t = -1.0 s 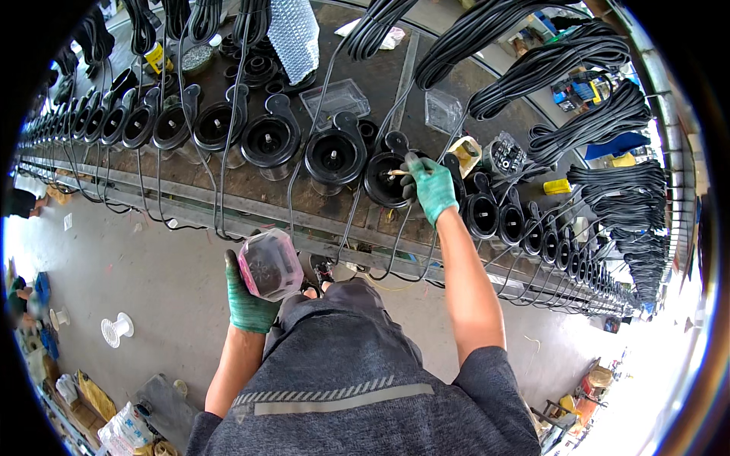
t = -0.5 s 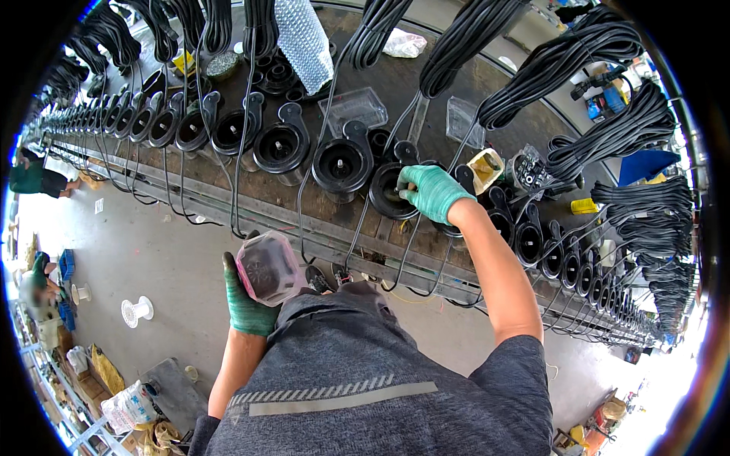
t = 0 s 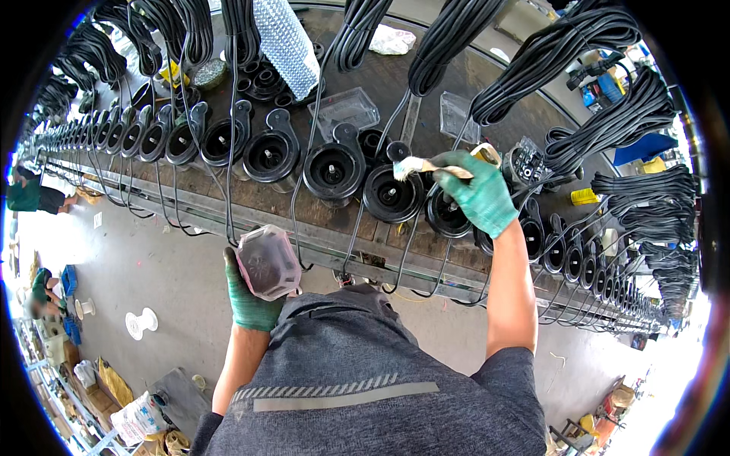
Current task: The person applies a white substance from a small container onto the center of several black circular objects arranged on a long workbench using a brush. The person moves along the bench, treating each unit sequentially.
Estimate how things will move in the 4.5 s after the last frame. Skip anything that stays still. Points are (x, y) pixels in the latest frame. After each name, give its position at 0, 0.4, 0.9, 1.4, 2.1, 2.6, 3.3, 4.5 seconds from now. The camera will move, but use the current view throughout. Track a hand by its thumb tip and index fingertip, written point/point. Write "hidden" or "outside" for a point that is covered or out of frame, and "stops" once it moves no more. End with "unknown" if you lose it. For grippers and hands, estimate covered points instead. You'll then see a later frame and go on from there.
pink translucent plastic container: (268, 262) (249, 259) (233, 268) (234, 274) (236, 273) (234, 275) (226, 272) (196, 223)
small wooden-handled brush: (431, 168) (359, 172) (340, 160) (347, 171) (355, 173) (345, 148) (339, 169) (170, 222)
left hand: (228, 255)/(258, 238) (208, 246)/(237, 229) (195, 260)/(222, 243) (195, 265)/(223, 248) (195, 265)/(226, 247) (194, 267)/(223, 250) (189, 262)/(216, 245) (162, 205)/(194, 196)
right hand: (438, 177)/(436, 168) (362, 181)/(365, 172) (329, 161)/(336, 167) (355, 170)/(347, 173) (349, 180)/(347, 172) (336, 149)/(342, 150) (353, 167)/(344, 167) (174, 239)/(167, 219)

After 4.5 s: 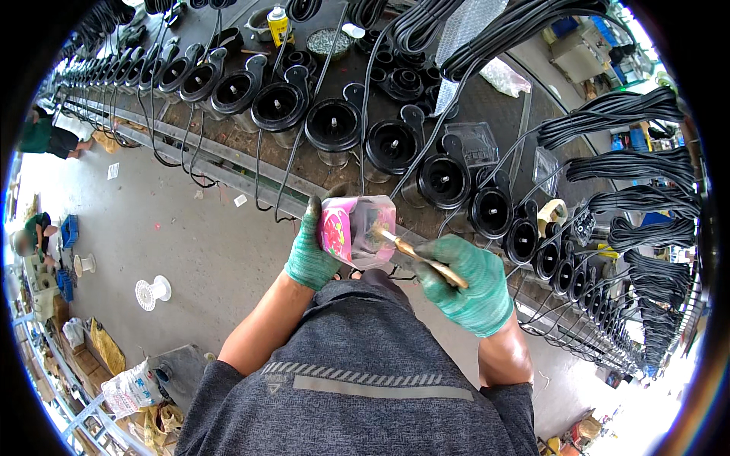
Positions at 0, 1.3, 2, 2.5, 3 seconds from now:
pink translucent plastic container: (358, 231) (390, 160) (341, 199) (321, 212) (296, 206)
small wooden-handled brush: (417, 254) (483, 199) (459, 166) (449, 178) (473, 159)
left hand: (309, 199)/(349, 196) (350, 137)/(383, 137) (296, 183)/(332, 178) (275, 204)/(310, 190) (251, 194)/(289, 181)
right hand: (416, 273)/(420, 251) (503, 207)/(499, 204) (456, 157)/(453, 163) (452, 184)/(447, 179) (486, 170)/(486, 155)

